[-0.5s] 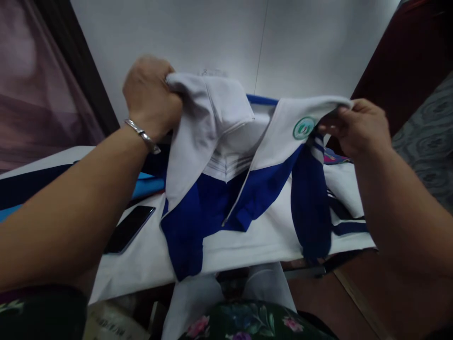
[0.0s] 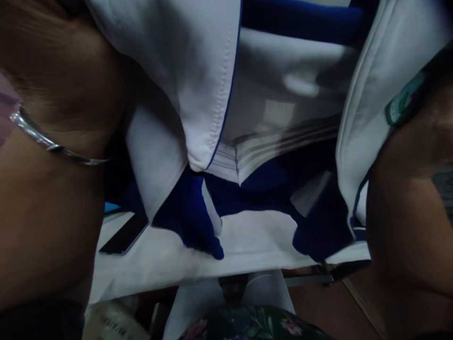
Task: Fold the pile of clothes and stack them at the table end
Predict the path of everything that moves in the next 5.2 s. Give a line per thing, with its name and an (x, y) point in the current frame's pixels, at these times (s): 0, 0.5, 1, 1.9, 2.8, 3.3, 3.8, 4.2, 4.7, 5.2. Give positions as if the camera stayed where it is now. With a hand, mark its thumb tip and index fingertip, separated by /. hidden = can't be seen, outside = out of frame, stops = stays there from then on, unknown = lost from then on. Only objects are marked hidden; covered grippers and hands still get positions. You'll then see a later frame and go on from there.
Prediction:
blue and white zip-up track jacket: (236, 188) (235, 196) (236, 203) (238, 200) (243, 205) (255, 194) (246, 195) (244, 201) (243, 206) (245, 208)

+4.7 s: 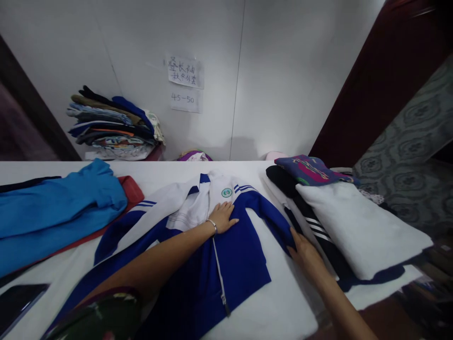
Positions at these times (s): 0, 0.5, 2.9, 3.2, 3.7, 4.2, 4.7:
blue and white zip-up track jacket: (212, 241) (210, 255) (197, 250) (192, 257) (200, 255) (203, 249) (205, 246)
left hand: (238, 218)/(235, 205) (225, 238)/(226, 222) (93, 251)/(104, 243) (126, 240)/(133, 246) (147, 246)/(138, 222) unknown
right hand: (290, 245)/(288, 228) (268, 253)/(262, 237) (184, 231)/(188, 215) (183, 231)/(186, 214) stops

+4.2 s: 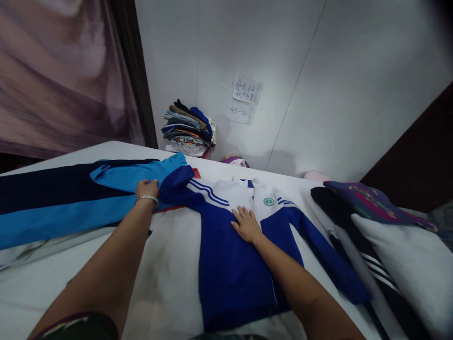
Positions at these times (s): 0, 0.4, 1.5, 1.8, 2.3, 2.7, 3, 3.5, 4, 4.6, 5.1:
blue and white zip-up track jacket: (246, 244) (245, 242) (246, 245) (245, 250) (242, 245) (251, 252) (264, 261) (261, 249) (261, 244) (238, 241) (235, 241)
right hand: (232, 222)/(232, 209) (231, 221)/(233, 209) (289, 274)/(290, 252) (298, 279)/(301, 258) (333, 269)/(332, 251) (358, 217)/(359, 201) (319, 196)/(323, 176) (304, 242)/(305, 224) (288, 272)/(292, 243) (255, 267)/(247, 250) (257, 240)/(256, 227)

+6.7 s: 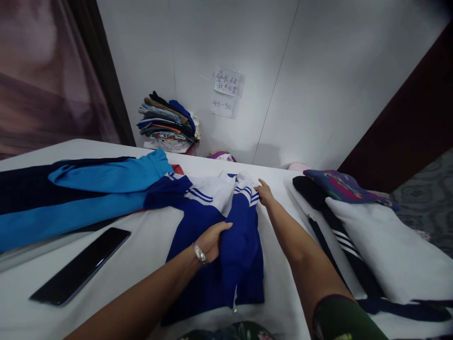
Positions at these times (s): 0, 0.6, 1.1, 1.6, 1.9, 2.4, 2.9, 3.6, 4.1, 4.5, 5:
blue and white zip-up track jacket: (223, 234) (222, 233) (222, 233) (218, 237) (218, 237) (219, 237) (215, 237) (209, 238) (221, 237) (234, 233) (228, 235)
left hand: (238, 227)/(237, 230) (239, 247)/(239, 233) (249, 264)/(245, 238) (252, 264)/(247, 239) (251, 265)/(247, 240) (166, 202)/(167, 189) unknown
right hand: (254, 189)/(258, 180) (246, 188)/(252, 179) (238, 193)/(241, 190) (236, 202)/(240, 195) (237, 217)/(240, 206) (235, 221)/(239, 211) (230, 218)/(235, 208) (214, 146)/(206, 148) (249, 122)/(243, 124) (276, 136)/(273, 136) (261, 144)/(257, 145)

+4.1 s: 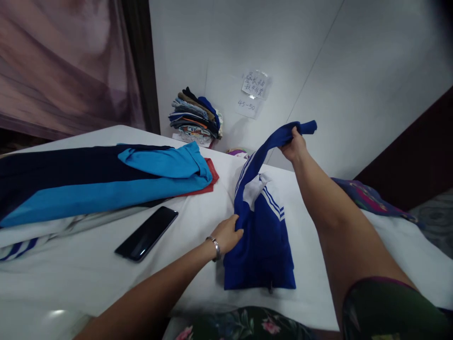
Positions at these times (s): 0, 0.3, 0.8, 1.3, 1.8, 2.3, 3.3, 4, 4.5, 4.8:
left hand: (239, 231)/(239, 224) (268, 241)/(266, 233) (245, 231)/(248, 221) (238, 239)/(241, 228) (272, 237)/(269, 234) (243, 193)/(246, 202) (248, 204)/(245, 201) (249, 211)/(243, 199) (251, 236)/(237, 227) (261, 250)/(249, 233)
right hand: (292, 127)/(286, 128) (316, 142)/(312, 142) (304, 148)/(300, 149) (291, 129)/(284, 132) (307, 143)/(303, 143) (269, 233)/(256, 229) (256, 248)/(246, 232) (261, 213)/(262, 203) (288, 241)/(288, 225) (292, 257)/(288, 234)

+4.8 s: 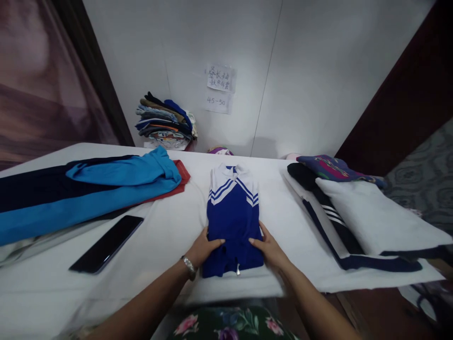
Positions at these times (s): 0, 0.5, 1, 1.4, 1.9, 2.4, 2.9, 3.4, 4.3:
blue and white zip-up track jacket: (234, 217) (197, 225) (199, 228) (209, 226) (218, 228) (219, 230) (219, 229) (218, 229) (215, 230)
left hand: (224, 238)/(217, 225) (158, 242)/(162, 223) (161, 239)/(161, 227) (169, 233)/(183, 215) (177, 228)/(186, 218) (191, 227)/(191, 211) (192, 239)/(194, 223) (189, 238)/(194, 224) (185, 240)/(197, 229)
right hand: (251, 238)/(256, 218) (227, 234)/(228, 220) (247, 178)/(250, 179) (269, 194)/(273, 192) (284, 197)/(287, 189) (273, 198)/(267, 197) (264, 190)/(261, 191) unknown

